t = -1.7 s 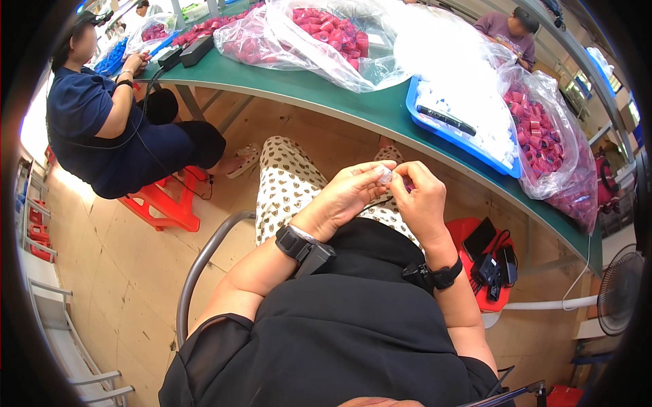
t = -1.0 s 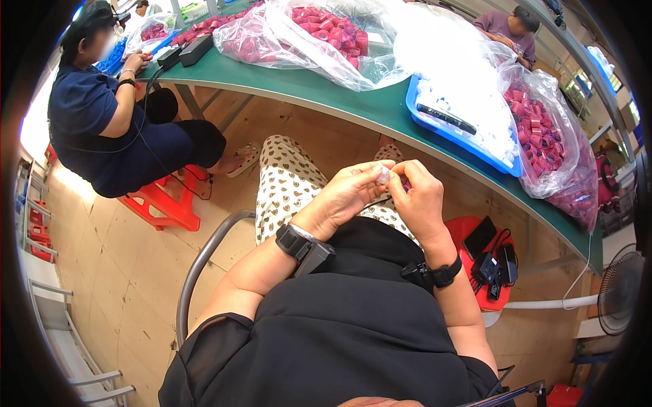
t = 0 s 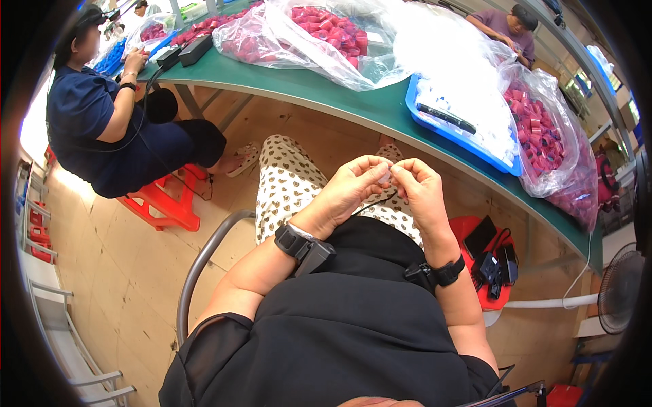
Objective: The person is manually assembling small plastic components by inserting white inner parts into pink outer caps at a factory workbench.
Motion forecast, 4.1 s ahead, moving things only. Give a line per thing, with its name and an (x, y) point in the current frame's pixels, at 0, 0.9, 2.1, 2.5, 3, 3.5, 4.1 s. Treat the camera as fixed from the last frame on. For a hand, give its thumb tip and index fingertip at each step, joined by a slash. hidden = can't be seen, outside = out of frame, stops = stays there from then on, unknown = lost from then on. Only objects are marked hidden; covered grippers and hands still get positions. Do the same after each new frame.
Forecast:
small white plastic insert: (386, 175) (381, 172) (382, 171) (380, 166) (379, 166) (383, 171) (374, 164)
thin metal tool: hidden hidden (469, 85) (397, 175) (399, 175) (396, 175) hidden
left hand: (382, 165)/(389, 164) (371, 156)/(386, 156) (372, 159)/(388, 162) (369, 156)/(385, 155) (369, 158)/(382, 155) (382, 166)/(388, 162) (365, 153)/(376, 150)
right hand: (395, 168)/(392, 172) (396, 173)/(398, 172) (475, 95)/(476, 96) (408, 182)/(411, 176) (410, 186)/(413, 180) (404, 182)/(408, 181) (460, 98)/(469, 91)

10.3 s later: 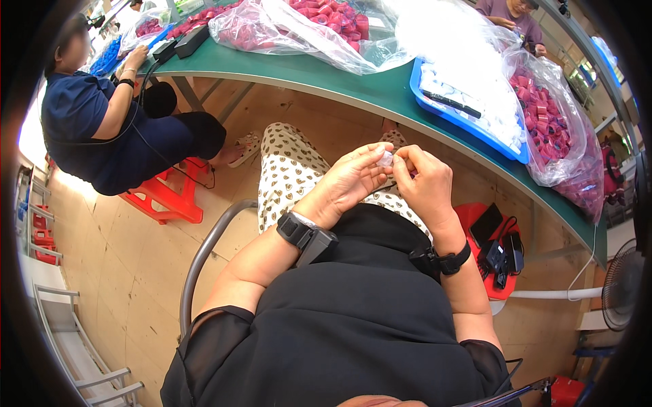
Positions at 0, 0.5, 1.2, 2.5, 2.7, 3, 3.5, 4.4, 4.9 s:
pink plastic cap: hidden hidden hidden hidden hidden (394, 188) (404, 166) stops
right hand: (398, 159)/(402, 160) (399, 157)/(401, 159) (400, 158)/(402, 164) (393, 163)/(398, 164) (393, 163)/(397, 165) (390, 166)/(389, 172) (393, 162)/(392, 165) (396, 157)/(398, 156) (392, 162)/(393, 147)

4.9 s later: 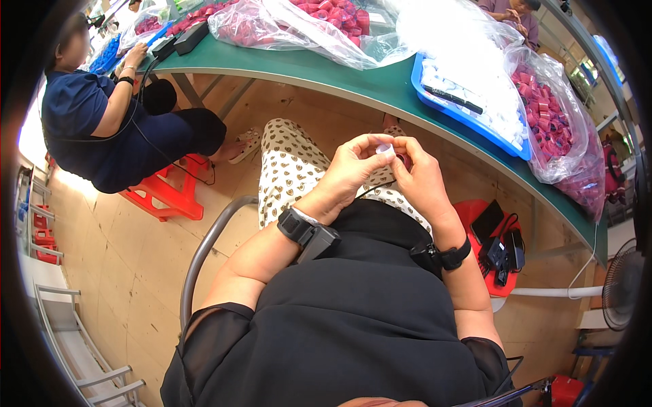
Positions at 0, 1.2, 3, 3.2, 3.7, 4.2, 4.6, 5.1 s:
small white plastic insert: (385, 151) (387, 146) (394, 148) (396, 151) (399, 155) (391, 155) (388, 160) (390, 163)
pink plastic cap: (402, 160) (399, 153) (387, 151) (389, 154) (392, 159) (385, 155) (383, 159) (386, 161)
left hand: (391, 154)/(393, 142) (390, 149)/(390, 137) (398, 153)/(398, 144) (400, 159)/(399, 146) (385, 146)/(398, 153) (375, 139)/(394, 148) (374, 138)/(391, 154) (377, 142)/(389, 162)
right hand: (393, 158)/(394, 142) (395, 153)/(393, 147) (406, 144)/(403, 142) (403, 147)/(402, 147) (404, 149)/(407, 147) (399, 153)/(402, 150) (394, 157)/(400, 156) (397, 160)/(405, 159)

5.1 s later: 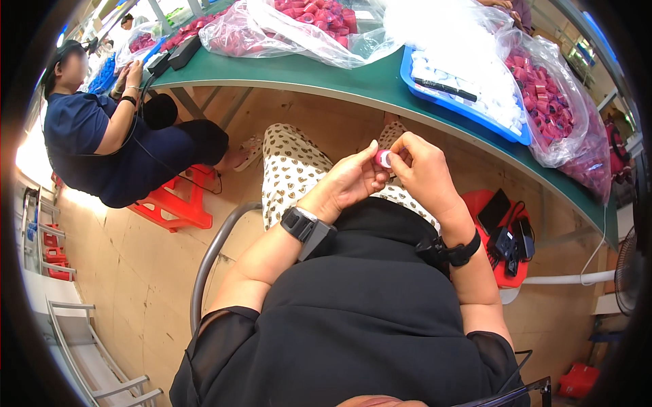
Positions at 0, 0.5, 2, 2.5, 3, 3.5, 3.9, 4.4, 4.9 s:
left hand: (372, 139)/(386, 158) (375, 142)/(389, 159) (380, 148)/(390, 149) (382, 152)/(388, 150) (383, 152)/(392, 149) (384, 155)/(392, 150) (384, 160)/(390, 154) (382, 156)/(391, 149) (379, 151)/(390, 151)

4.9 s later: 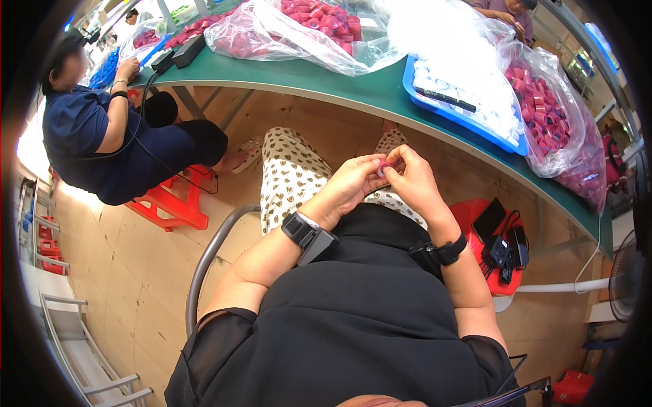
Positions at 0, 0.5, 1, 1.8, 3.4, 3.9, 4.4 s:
small white plastic insert: (382, 171) hidden hidden hidden (408, 148) (400, 152) (392, 156)
pink plastic cap: (383, 168) (382, 161) (375, 161) (389, 146) (405, 145) (401, 147) (391, 153)
left hand: (378, 158)/(389, 158) (385, 162)/(389, 156) (382, 161)/(385, 157) (397, 149)/(403, 147) (401, 132)/(412, 136) (396, 142)/(409, 141) (393, 153)/(398, 146)
right hand: (387, 169)/(392, 163) (389, 166)/(393, 162) (384, 164)/(389, 164) (397, 152)/(402, 150) (419, 141)/(419, 144) (400, 148)/(405, 143) (402, 150)/(399, 148)

